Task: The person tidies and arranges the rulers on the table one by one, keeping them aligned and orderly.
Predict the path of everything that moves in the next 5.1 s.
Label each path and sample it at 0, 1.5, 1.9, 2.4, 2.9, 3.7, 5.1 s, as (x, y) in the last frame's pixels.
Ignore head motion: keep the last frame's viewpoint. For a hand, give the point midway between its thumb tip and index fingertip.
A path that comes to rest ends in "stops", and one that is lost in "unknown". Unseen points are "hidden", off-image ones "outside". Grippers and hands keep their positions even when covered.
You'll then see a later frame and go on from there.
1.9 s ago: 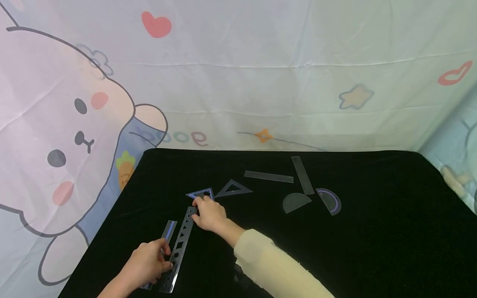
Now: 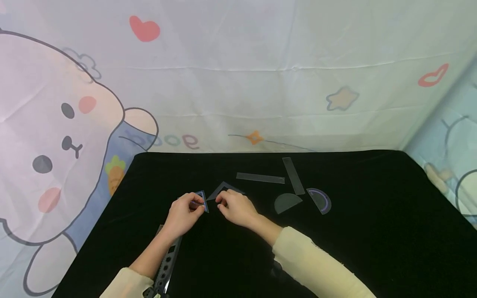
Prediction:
left hand: (204, 202) (219, 178) (223, 174) (229, 170) (234, 167) (241, 168) (237, 167)
right hand: (217, 201) (266, 176) (275, 171) (279, 169) stops

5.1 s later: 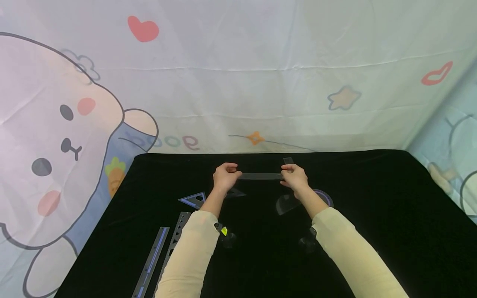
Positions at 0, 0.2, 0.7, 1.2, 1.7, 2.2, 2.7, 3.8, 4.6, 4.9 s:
clear plastic straight ruler: (262, 176) (262, 177) (262, 178) (261, 183) (259, 190) (257, 196) (256, 199) (246, 213) (231, 228) (223, 232)
left hand: (237, 168) (239, 169) (242, 175) (246, 184) (247, 195) (249, 201) (251, 205) (244, 220) (230, 229) (222, 233)
right hand: (279, 168) (279, 168) (278, 167) (277, 166) (273, 166) (269, 167) (267, 167) (251, 182) (235, 194) (229, 199)

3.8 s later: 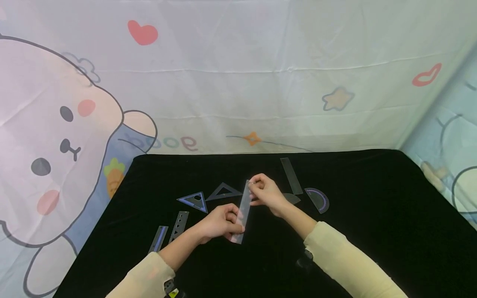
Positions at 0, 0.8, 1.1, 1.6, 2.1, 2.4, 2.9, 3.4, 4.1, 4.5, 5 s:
clear plastic straight ruler: (243, 212) (229, 227) (221, 230) (210, 241) (201, 247) (197, 252) (192, 256) (189, 260) stops
left hand: (241, 218) (228, 227) (220, 231) (210, 240) (202, 245) (198, 251) (193, 256) (189, 260) stops
right hand: (248, 181) (233, 193) (226, 198) (216, 208) (209, 214) (205, 217) (201, 220) (198, 224) (197, 225) stops

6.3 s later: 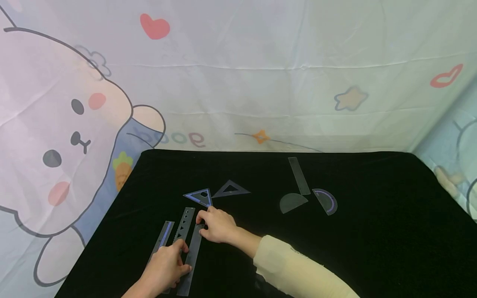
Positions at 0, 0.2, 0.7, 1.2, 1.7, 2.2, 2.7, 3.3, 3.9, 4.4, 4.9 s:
left hand: (191, 254) (192, 254) (190, 250) (185, 234) (184, 217) (199, 203) (219, 192) (241, 181) (254, 177) (261, 171) (271, 169)
right hand: (200, 222) (200, 222) (202, 219) (211, 209) (223, 202) (238, 192) (254, 185) (277, 177) (295, 172) (302, 169) (302, 168)

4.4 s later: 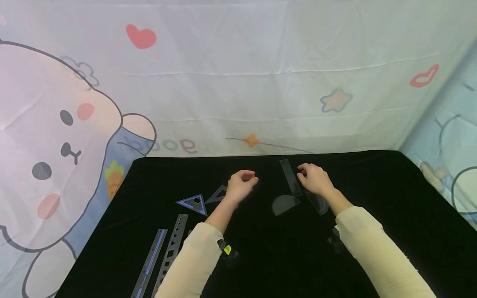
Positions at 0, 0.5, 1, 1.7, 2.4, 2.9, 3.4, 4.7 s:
clear plastic straight ruler: (291, 178) (291, 178) (291, 178) (291, 176) (290, 177) (288, 174) (283, 175) (267, 189)
left hand: (253, 174) (263, 171) (273, 171) (280, 171) (281, 170) (279, 169) (273, 169) (255, 169)
right hand: (293, 170) (294, 169) (293, 171) (292, 174) (290, 175) (287, 174) (283, 174) (268, 190)

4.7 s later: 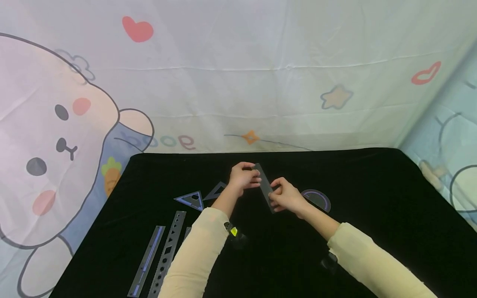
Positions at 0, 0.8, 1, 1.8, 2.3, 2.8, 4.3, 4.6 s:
clear plastic straight ruler: (266, 188) (259, 200) (255, 203) (236, 221) (226, 235) (216, 245) (202, 261) (200, 263)
left hand: (254, 166) (253, 174) (251, 176) (236, 192) (226, 204) (218, 212) (207, 226) (205, 226)
right hand: (266, 187) (258, 189) (256, 192) (238, 209) (228, 222) (221, 232) (214, 224) (213, 225)

